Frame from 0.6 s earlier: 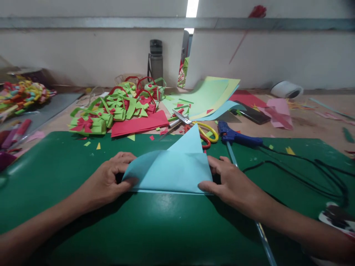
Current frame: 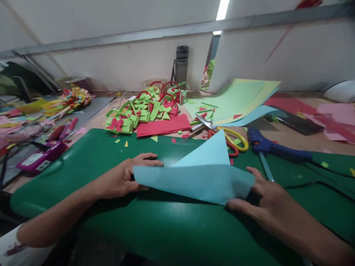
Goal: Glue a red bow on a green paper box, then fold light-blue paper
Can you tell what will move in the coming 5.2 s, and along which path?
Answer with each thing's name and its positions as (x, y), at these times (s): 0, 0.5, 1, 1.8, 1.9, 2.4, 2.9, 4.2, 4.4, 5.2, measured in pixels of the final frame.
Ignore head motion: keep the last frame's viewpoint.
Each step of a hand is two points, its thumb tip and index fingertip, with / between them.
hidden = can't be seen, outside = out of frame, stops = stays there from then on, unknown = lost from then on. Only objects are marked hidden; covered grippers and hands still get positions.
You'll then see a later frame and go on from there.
light-blue paper sheet: (197, 176) (199, 196) (197, 176) (197, 177) (198, 177) (193, 180) (190, 180) (197, 180) (195, 179) (198, 176)
left hand: (151, 186)/(155, 187) (150, 196)/(148, 200) (153, 185)/(140, 192) (154, 189)/(147, 192) stops
right hand: (226, 198)/(231, 198) (231, 210)/(233, 212) (224, 190)/(244, 202) (223, 192)/(231, 197) (223, 192)/(232, 197) (224, 194)/(237, 202) (223, 195)/(234, 201) (233, 191)/(226, 166) (231, 205)/(203, 196) (220, 215)/(194, 204)

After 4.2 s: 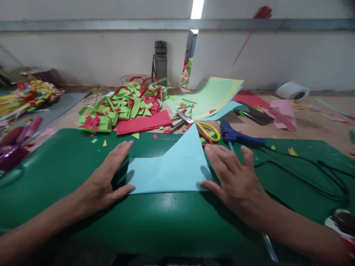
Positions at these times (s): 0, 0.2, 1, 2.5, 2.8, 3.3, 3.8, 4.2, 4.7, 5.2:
light-blue paper sheet: (175, 170) (174, 170) (177, 167) (174, 171) (177, 170) (176, 168) (177, 171) (167, 174) (177, 170) (179, 144)
left hand: (131, 179)/(134, 148) (130, 182)/(155, 180) (135, 193)/(171, 196) (107, 192)/(125, 194) (156, 224)/(170, 200) (149, 212)/(159, 201) (115, 204)/(130, 203) (102, 197)/(112, 203) (163, 183)/(175, 168) (174, 154)/(180, 144)
right hand: (206, 175)/(199, 154) (204, 188)/(180, 183) (196, 198)/(173, 192) (239, 192)/(218, 192) (207, 199)/(184, 193) (206, 199)/(186, 194) (230, 195)/(210, 192) (226, 176)/(216, 179) (196, 149)/(194, 131) (198, 153)/(193, 155)

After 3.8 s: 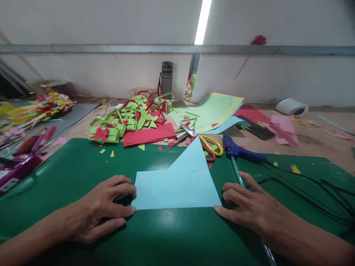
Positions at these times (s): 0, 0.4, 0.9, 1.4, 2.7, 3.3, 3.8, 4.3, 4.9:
light-blue paper sheet: (181, 185) (170, 187) (181, 184) (183, 158) (180, 161) (177, 162) (184, 164) (165, 162) (159, 158)
scissors with red and yellow handles: (203, 142) (203, 142) (203, 142) (203, 142) (203, 142) (203, 142) (203, 142) (204, 142) (203, 150)
left hand: (122, 218)/(136, 217) (109, 210)/(118, 216) (167, 197)/(179, 182) (177, 167)/(183, 157) (151, 191)/(163, 192) (133, 198)/(149, 198) (166, 195)/(176, 185) (179, 210)/(188, 177) (178, 202)/(183, 171)
right hand: (233, 212)/(214, 209) (229, 192)/(219, 195) (200, 163)/(197, 144) (202, 167)/(197, 170) (211, 169)/(216, 172) (212, 169)/(216, 171) (217, 168)/(214, 172) (218, 158)/(217, 163) (186, 140)/(188, 137)

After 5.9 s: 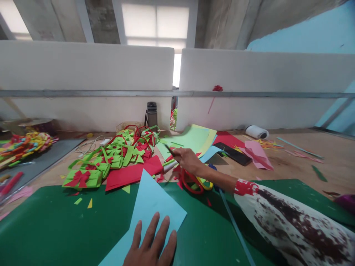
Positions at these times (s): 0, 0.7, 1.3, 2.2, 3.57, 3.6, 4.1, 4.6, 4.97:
light-blue paper sheet: (150, 213) (154, 203) (155, 209) (161, 219) (159, 223) stops
small metal knife: (172, 153) (193, 189) (196, 190) (193, 191) (197, 208) stops
left hand: (164, 256)/(175, 237) (171, 256)/(178, 219) (154, 230)/(155, 191) (152, 211)/(155, 189) (158, 219)/(166, 207) (158, 220)/(166, 207) (158, 221)/(166, 200) (155, 217)/(165, 200) unknown
right hand: (169, 159)/(170, 155) (207, 199)/(200, 199) (205, 194)/(206, 201) (206, 191)/(197, 193) (209, 212)/(206, 214) (208, 211)/(206, 213) (206, 209)/(203, 212) stops

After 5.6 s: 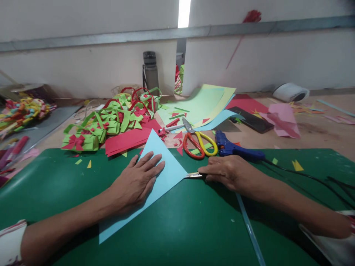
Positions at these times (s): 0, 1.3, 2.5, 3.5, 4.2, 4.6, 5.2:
small metal knife: (195, 176) (188, 183) (175, 195) (169, 205) (153, 225) (142, 232) (147, 245)
right hand: (206, 175)/(200, 177) (198, 183)/(194, 185) (188, 194)/(188, 199) (181, 205)/(185, 211) (166, 223)/(172, 230) (159, 232)/(161, 240) (169, 242)/(170, 246)

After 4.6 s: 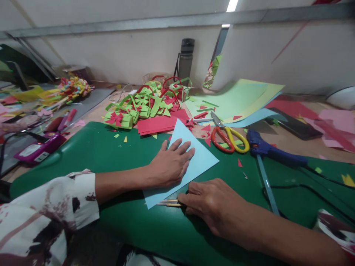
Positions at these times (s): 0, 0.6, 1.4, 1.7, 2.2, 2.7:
small metal knife: (173, 202) (181, 211) (227, 134) stops
right hand: (189, 206)/(190, 212) (202, 214)/(201, 218) (235, 142)/(227, 132) (233, 144)/(225, 132) (233, 146)/(224, 133) (237, 144)/(227, 132)

